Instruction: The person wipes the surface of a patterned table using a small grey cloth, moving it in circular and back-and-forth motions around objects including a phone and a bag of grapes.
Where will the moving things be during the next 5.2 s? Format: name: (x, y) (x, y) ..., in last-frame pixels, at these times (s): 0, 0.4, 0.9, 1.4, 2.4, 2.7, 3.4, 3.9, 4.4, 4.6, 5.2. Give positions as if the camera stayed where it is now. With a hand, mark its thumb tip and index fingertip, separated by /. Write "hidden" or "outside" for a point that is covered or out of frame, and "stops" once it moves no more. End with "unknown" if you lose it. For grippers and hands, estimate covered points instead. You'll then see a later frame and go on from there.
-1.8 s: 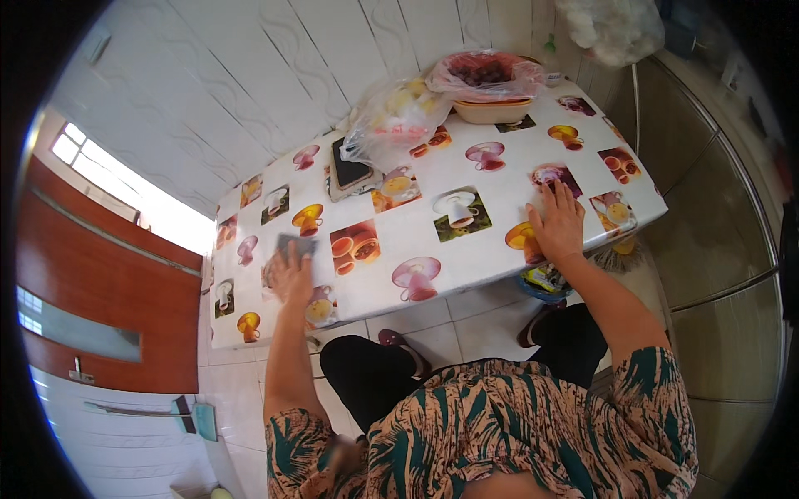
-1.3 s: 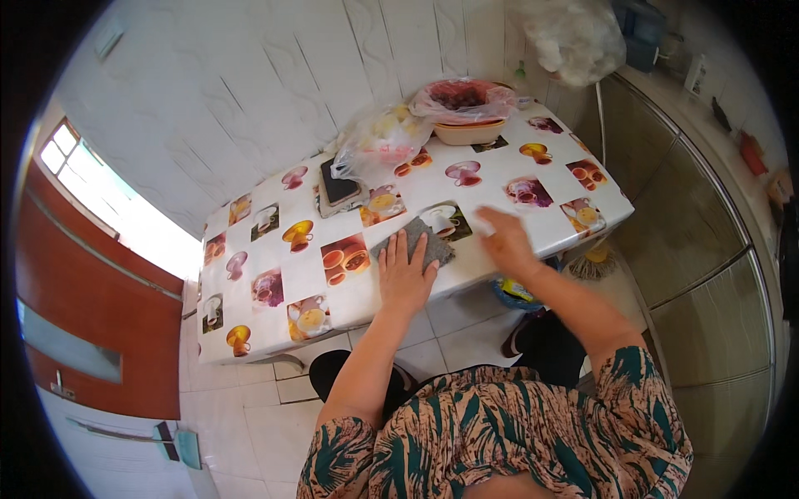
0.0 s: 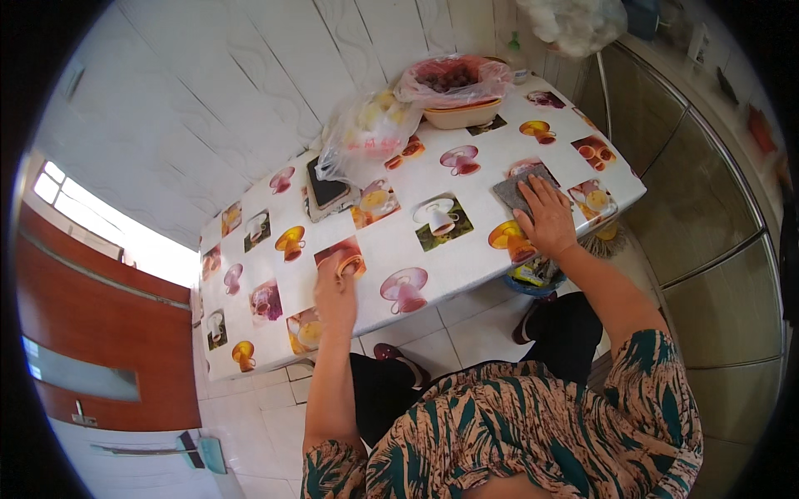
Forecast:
left hand: (348, 270)/(341, 253) (372, 169)/(361, 143) (336, 132)/(328, 105) (381, 181)/(378, 152) (351, 244)/(336, 233) stops
right hand: (519, 212)/(525, 183) (511, 215)/(517, 185) (515, 218)/(521, 187) (516, 217)/(521, 186) (505, 207)/(509, 179) (346, 174)/(348, 157) (371, 128)/(376, 125) (423, 125)/(424, 129) (445, 83)/(442, 83) (458, 93)/(455, 95) (514, 207)/(518, 177)

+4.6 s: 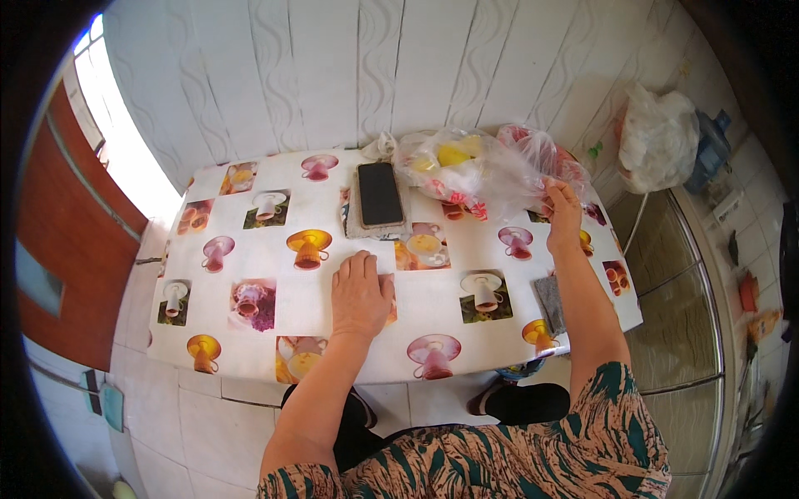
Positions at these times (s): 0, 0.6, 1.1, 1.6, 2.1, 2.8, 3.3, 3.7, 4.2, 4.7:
small grey cloth: (552, 304) (557, 292) (466, 274) (529, 240) (575, 301) (573, 319) (590, 314) (505, 297) (561, 241) (585, 216)
left hand: (388, 279)/(373, 260) (385, 278)/(370, 257) (381, 279)/(368, 258) (376, 280)/(364, 258) (376, 273)/(363, 256) (364, 267)/(355, 252) (363, 268)/(352, 252) (361, 270)/(350, 252) (358, 277)/(350, 258) (352, 283)/(345, 262)
right hand: (549, 182)/(545, 182) (540, 302)/(554, 276) (434, 295)/(436, 258) (507, 247)/(518, 221) (554, 302)/(572, 281) (540, 325)/(554, 300) (564, 312)/(583, 296) (465, 314)/(474, 277) (533, 244)/(542, 224) (562, 217)/(573, 203)

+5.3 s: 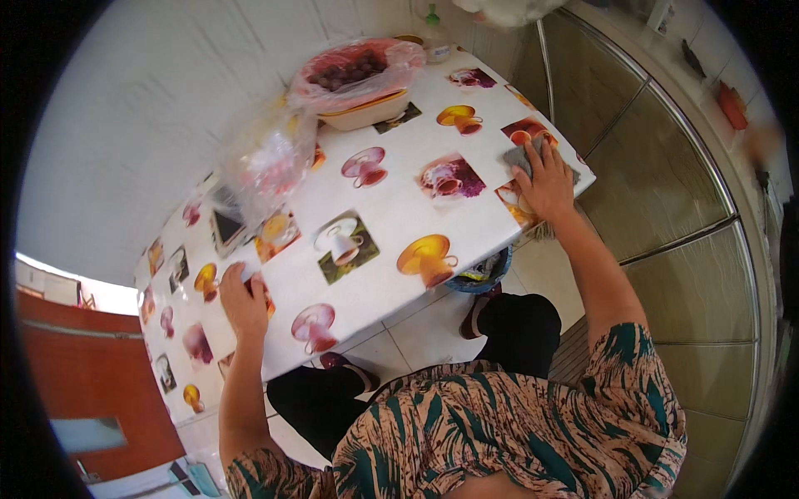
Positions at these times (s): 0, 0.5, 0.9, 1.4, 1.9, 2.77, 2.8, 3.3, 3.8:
small grey cloth: (539, 162) (422, 241) (316, 282) (287, 306) (188, 371) (218, 354) (217, 354) (214, 366) (216, 363)
left hand: (254, 277)/(241, 266) (270, 272)/(264, 270) (263, 338)/(247, 322) (325, 314)/(299, 290) (195, 358)/(183, 355) (224, 340)/(207, 328) (224, 340)/(207, 329) (231, 376)/(229, 373) (233, 370)/(231, 368)
right hand: (515, 170)/(529, 142) (394, 265)/(401, 219) (300, 316)/(294, 272) (422, 215)/(428, 185) (429, 222)/(438, 191) (430, 222)/(437, 190) (430, 222)/(436, 191) (442, 207)/(441, 187) (442, 209)/(442, 188)

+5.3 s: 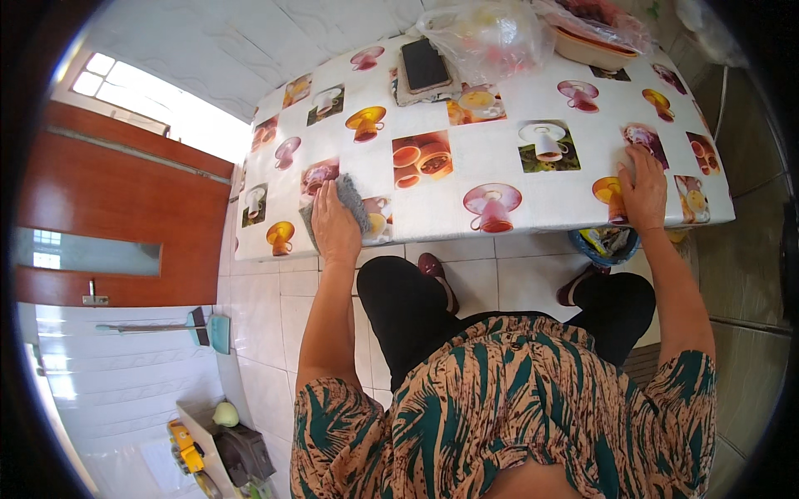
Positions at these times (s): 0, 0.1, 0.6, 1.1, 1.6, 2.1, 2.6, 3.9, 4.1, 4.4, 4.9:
small grey cloth: (335, 210) (336, 209) (351, 194) (367, 178) (516, 152) (341, 180) (313, 203) (266, 180) (253, 220) (270, 231) (470, 170)
right hand: (625, 167)/(632, 150) (625, 168)/(632, 150) (621, 170)/(630, 152) (619, 172)/(630, 153) (621, 170)/(629, 152) (625, 170)/(630, 152) (628, 174)/(635, 155) (639, 178)/(641, 157) (633, 174)/(636, 155) (631, 171)/(635, 153) (632, 157)/(631, 147)

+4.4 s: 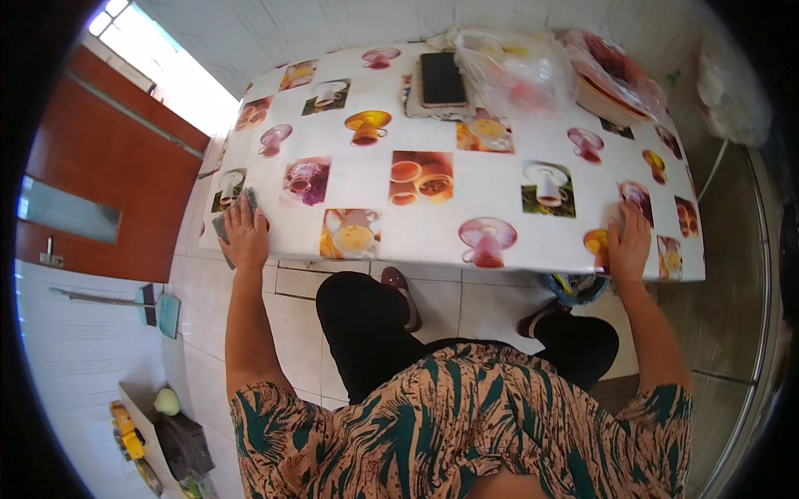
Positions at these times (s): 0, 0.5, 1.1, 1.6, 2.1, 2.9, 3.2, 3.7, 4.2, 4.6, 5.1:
small grey cloth: (238, 222) (464, 197) (472, 199) (479, 202) (627, 218) (509, 209) (654, 240) (674, 244) (459, 201) (535, 146) (682, 239)
left hand: (259, 212)/(242, 195) (503, 219)/(495, 178) (397, 197)/(389, 176) (411, 205)/(401, 181) (407, 205)/(396, 182) (390, 201)/(385, 180) (386, 201)/(382, 181) (388, 204)/(384, 183) stops
right hand: (616, 222)/(623, 206) (620, 210)/(619, 200) (444, 202)/(457, 169) (441, 220)/(451, 174) (611, 213)/(626, 191) (472, 224)/(490, 183) (634, 226)/(652, 212) (661, 221)/(679, 218) (419, 229)/(430, 179) (503, 148)/(519, 122) (668, 220)/(685, 216)

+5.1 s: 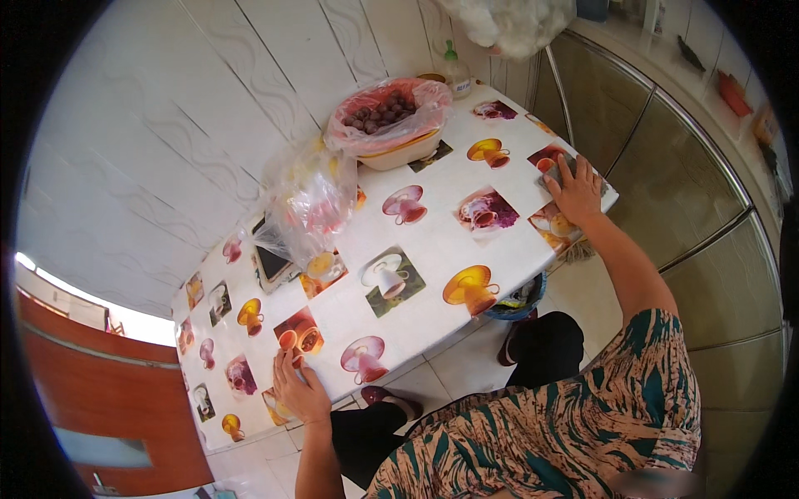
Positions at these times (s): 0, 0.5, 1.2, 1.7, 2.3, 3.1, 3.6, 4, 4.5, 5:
small grey cloth: (572, 181) (480, 262) (389, 191) (393, 196) (551, 165) (494, 112) (465, 131) (559, 156) (515, 244) (375, 310)
right hand: (545, 180)/(560, 156) (452, 292)/(457, 243) (359, 211)/(367, 177) (368, 223)/(375, 185) (524, 169)/(542, 144) (470, 118)/(484, 98) (435, 139)/(443, 118) (537, 157)/(551, 138) (489, 262)/(502, 225) (358, 340)/(352, 300)

